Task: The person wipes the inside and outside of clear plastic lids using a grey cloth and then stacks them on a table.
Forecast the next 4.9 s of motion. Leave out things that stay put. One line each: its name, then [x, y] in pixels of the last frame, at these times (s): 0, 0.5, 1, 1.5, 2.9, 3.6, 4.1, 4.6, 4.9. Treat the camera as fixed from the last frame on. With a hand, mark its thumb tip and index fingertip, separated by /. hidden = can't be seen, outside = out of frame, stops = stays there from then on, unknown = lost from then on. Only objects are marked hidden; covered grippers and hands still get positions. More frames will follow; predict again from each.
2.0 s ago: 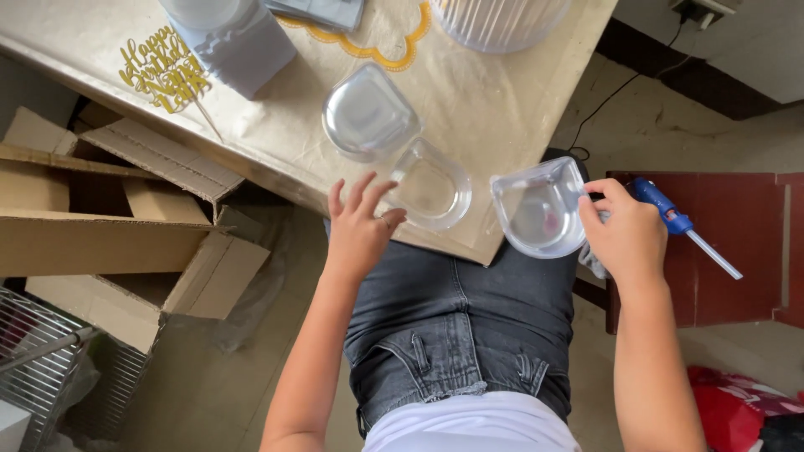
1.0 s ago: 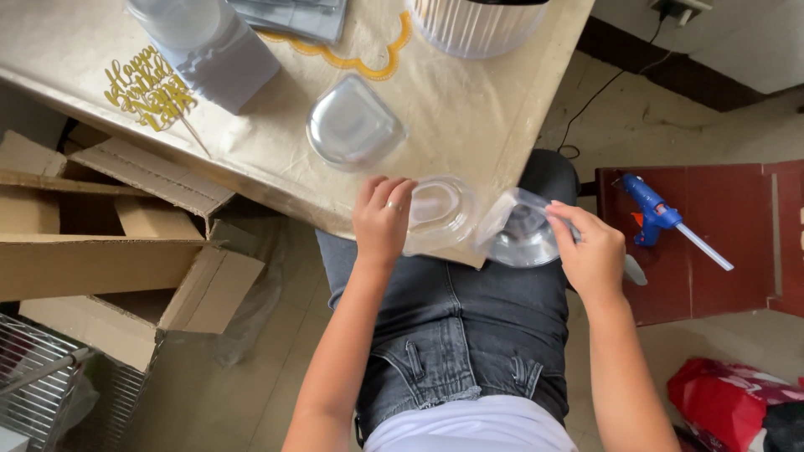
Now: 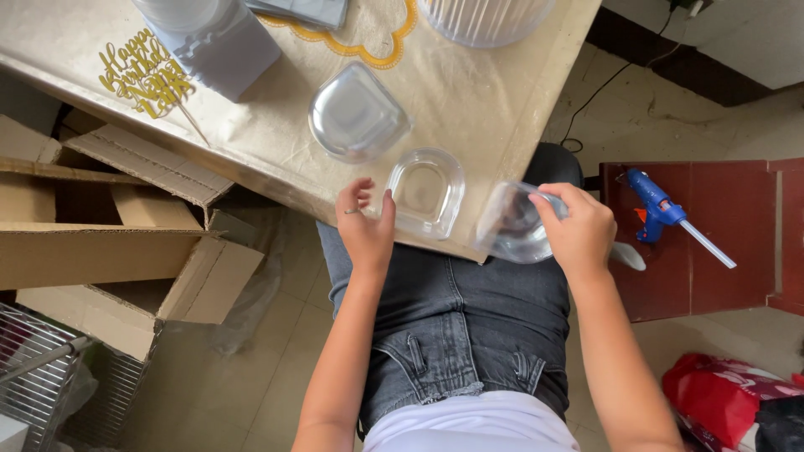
stack of clear plastic lids: [518, 222] [503, 215] [520, 219] [530, 243] [478, 224] [483, 214] [487, 211] [491, 233] [473, 232]
grey cloth: [627, 256] [636, 234] [602, 213] [566, 289] [517, 265] [515, 263] [510, 244] [503, 273] [498, 272]
left hand: [389, 193]/[370, 182] [498, 206]/[495, 168] [491, 220]/[474, 175] [508, 249]/[498, 213] [438, 201]/[451, 169] [438, 210]/[446, 176] [439, 200]/[447, 171] [480, 221]/[475, 164] [458, 194]/[456, 171]
right hand: [536, 195]/[547, 187] [518, 197]/[525, 189] [562, 182]/[579, 185] [547, 216]/[560, 179] [514, 191]/[516, 180] [534, 189]/[532, 177] [520, 180]/[528, 184] [508, 206]/[518, 176] [507, 212]/[505, 193]

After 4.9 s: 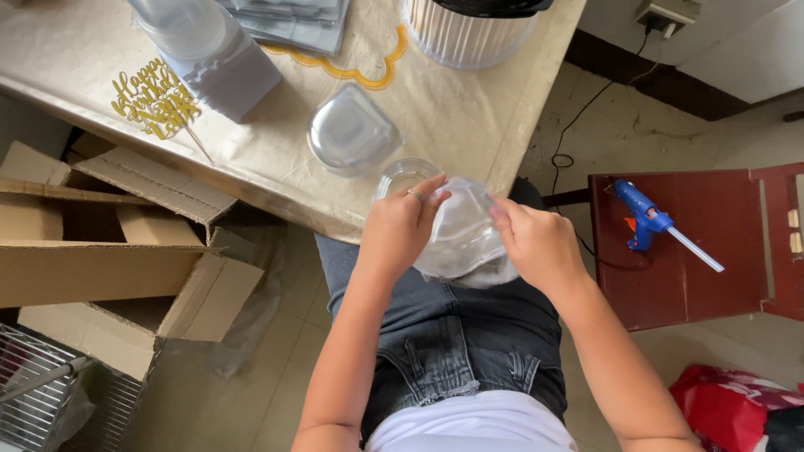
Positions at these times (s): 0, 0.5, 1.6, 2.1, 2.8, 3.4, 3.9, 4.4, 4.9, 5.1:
stack of clear plastic lids: [462, 234] [468, 236] [476, 261] [466, 250] [475, 236] [466, 243] [466, 241] [470, 247] [463, 240] [460, 240]
grey cloth: [487, 272] [496, 276] [540, 214] [512, 276] [530, 256] [574, 250] [548, 285] [543, 275] [541, 276] [535, 282]
left hand: [447, 197]/[444, 177] [445, 214]/[455, 184] [448, 257]/[465, 198] [438, 239]/[451, 185] [421, 203]/[448, 182] [401, 198]/[471, 191] [400, 201]/[464, 184] [398, 214]/[453, 184] [391, 204]/[455, 182] [391, 205]/[453, 182]
right hand: [494, 215]/[492, 198] [498, 210]/[500, 201] [493, 225]/[501, 226] [505, 215]/[510, 219] [523, 181]/[535, 177] [614, 179]/[628, 150] [518, 239]/[525, 214] [526, 220]/[535, 220] [513, 236]/[539, 193] [516, 248]/[528, 220]

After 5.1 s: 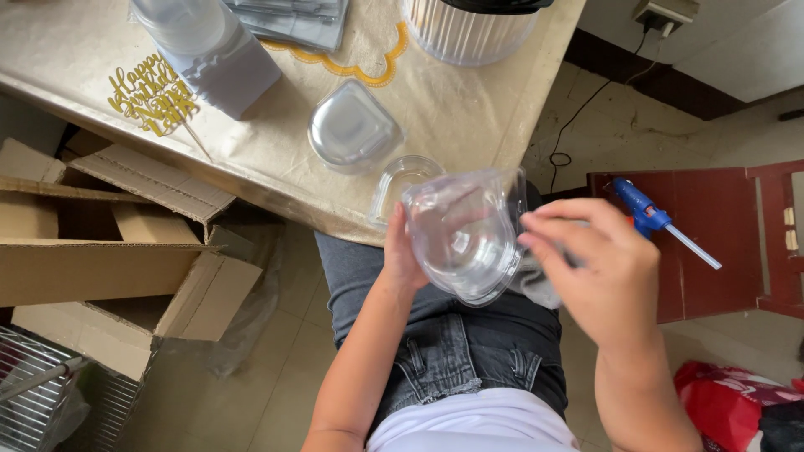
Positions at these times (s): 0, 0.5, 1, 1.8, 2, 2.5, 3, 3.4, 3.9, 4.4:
stack of clear plastic lids: [462, 235] [477, 236] [479, 229] [500, 157] [484, 139] stops
clear plastic lid: [403, 187] [403, 187] [403, 187] [403, 187] [403, 187] [406, 192] [431, 217] [468, 224] [468, 228] [468, 149]
grey cloth: [538, 276] [558, 243] [546, 234] [519, 221] [499, 207] [498, 241] [499, 215] [553, 190] [470, 185] [505, 181]
left hand: [391, 199]/[454, 177] [427, 214]/[458, 181] [446, 216]/[466, 183] [367, 197]/[368, 185] [406, 241]/[400, 215] [405, 235]/[414, 221] [407, 237]/[404, 231] [436, 252]/[430, 247] [452, 228]/[453, 222] [418, 165]/[434, 168]
right hand: [518, 243]/[532, 214] [469, 269]/[447, 220] [467, 253]/[462, 221] [523, 164]/[519, 168] [510, 154]/[512, 167] [484, 255]/[502, 251] [502, 233]/[499, 214] [546, 218]/[546, 192] [471, 235]/[471, 193] [484, 200]/[488, 172]

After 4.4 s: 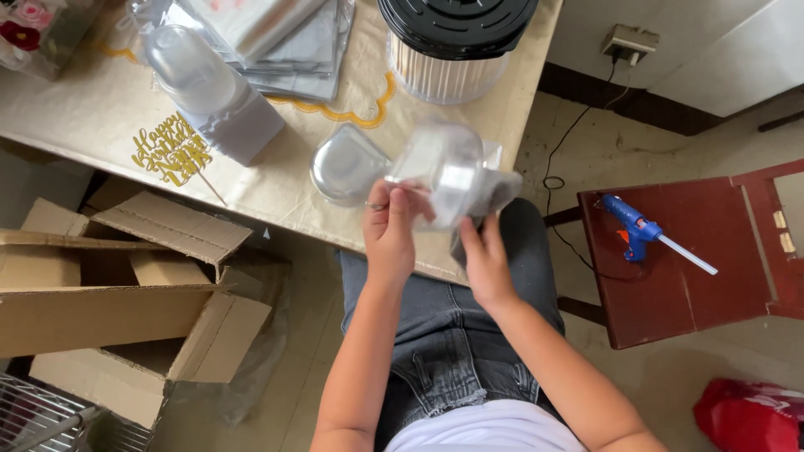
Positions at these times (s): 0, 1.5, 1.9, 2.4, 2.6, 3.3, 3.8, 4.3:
stack of clear plastic lids: [484, 161] [484, 161] [484, 161] [484, 161] [484, 161] [452, 175] [457, 201] [458, 196]
clear plastic lid: [437, 173] [469, 232] [478, 237] [470, 234] [476, 235] [512, 215] [465, 199] [461, 196]
grey cloth: [487, 201] [481, 255] [490, 234] [558, 238] [526, 294] [550, 278] [519, 255] [504, 229]
left hand: [402, 192]/[417, 193] [448, 238]/[455, 208] [447, 236]/[461, 214] [417, 207]/[463, 198] [416, 213]/[466, 203] [424, 187]/[411, 164] [425, 200]/[425, 185] [421, 192]/[421, 181]
right hand: [469, 220]/[471, 194] [478, 218]/[482, 206] [461, 274]/[448, 245] [556, 212]/[568, 201] [533, 225]/[519, 223] [547, 210]/[546, 194] [493, 198]/[493, 187] [496, 198]/[509, 167]

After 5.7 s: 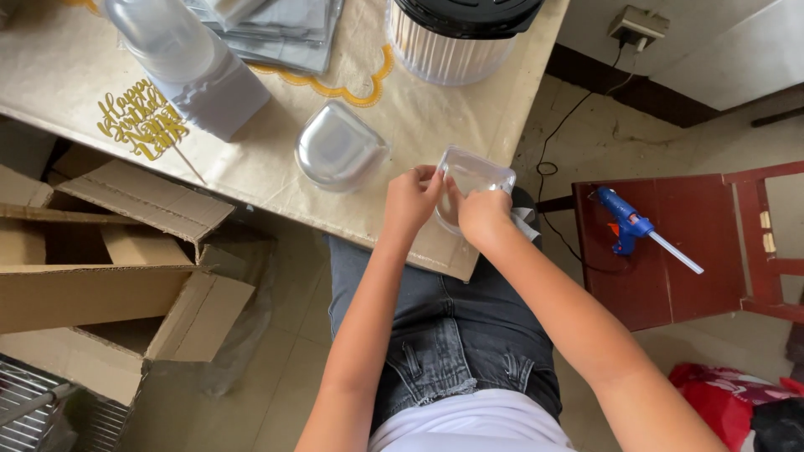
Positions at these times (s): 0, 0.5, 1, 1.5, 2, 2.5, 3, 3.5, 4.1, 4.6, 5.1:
stack of clear plastic lids: [474, 187] [469, 186] [465, 183] [456, 187] [454, 189] [453, 188] [452, 189] [453, 190] [451, 217] [455, 217] [460, 228]
clear plastic lid: [474, 187] [469, 186] [465, 183] [456, 187] [455, 189] [453, 188] [452, 189] [453, 190] [451, 217] [455, 217] [460, 228]
grey cloth: [525, 223] [522, 226] [518, 229] [492, 223] [488, 222] [484, 221] [489, 222] [492, 221] [504, 230] [492, 274] [486, 287]
left hand: [442, 171]/[434, 167] [436, 185]/[432, 173] [429, 165]/[430, 150] [438, 168]/[433, 159] [441, 167]/[433, 161] [440, 162]/[433, 161] [436, 162]/[431, 160] [436, 164]/[430, 162] [428, 209]/[444, 170] [455, 225]/[443, 169] [455, 233]/[448, 177]
right hand: [470, 210]/[449, 176] [475, 208]/[447, 179] [494, 174]/[498, 162] [484, 177]/[503, 169] [491, 188]/[504, 170] [482, 179]/[490, 180] [480, 181]/[489, 182] [479, 183]/[490, 182] [474, 183]/[480, 175] [482, 213]/[469, 219] [488, 225]/[475, 228]

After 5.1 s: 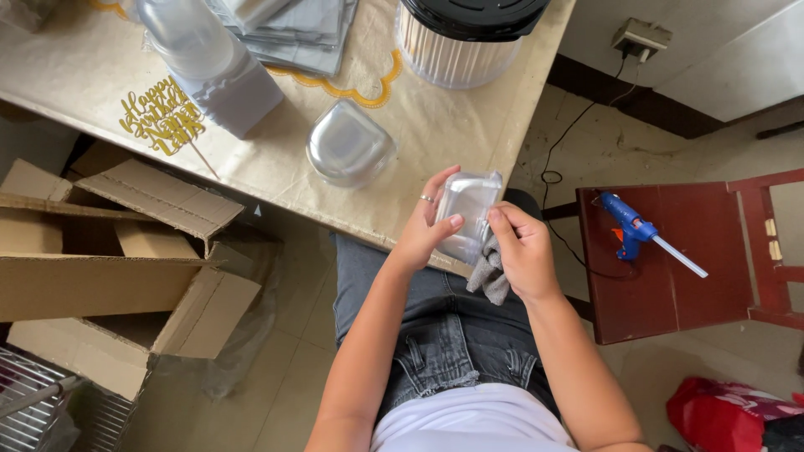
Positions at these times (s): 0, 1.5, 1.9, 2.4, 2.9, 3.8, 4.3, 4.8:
stack of clear plastic lids: [466, 216] [468, 213] [469, 206] [538, 196] [526, 222] [452, 191] stops
clear plastic lid: [466, 216] [467, 211] [466, 204] [434, 180] [455, 190] hidden hidden hidden
grey cloth: [490, 274] [497, 283] [499, 277] [549, 264] [527, 281] [491, 241] [485, 246] [482, 250]
left hand: [461, 220]/[455, 167] [490, 237]/[465, 178] [488, 224]/[453, 173] [463, 190]/[422, 156] [456, 237]/[448, 157] [440, 174]/[417, 161] [435, 172]/[420, 163] [443, 181]/[418, 173]
right hand: [494, 213]/[481, 217] [488, 237]/[478, 232] [501, 223]/[490, 220] [587, 206]/[576, 205] [588, 214]/[544, 200] [457, 174]/[484, 161] [458, 173]/[482, 160] [462, 183]/[484, 164]

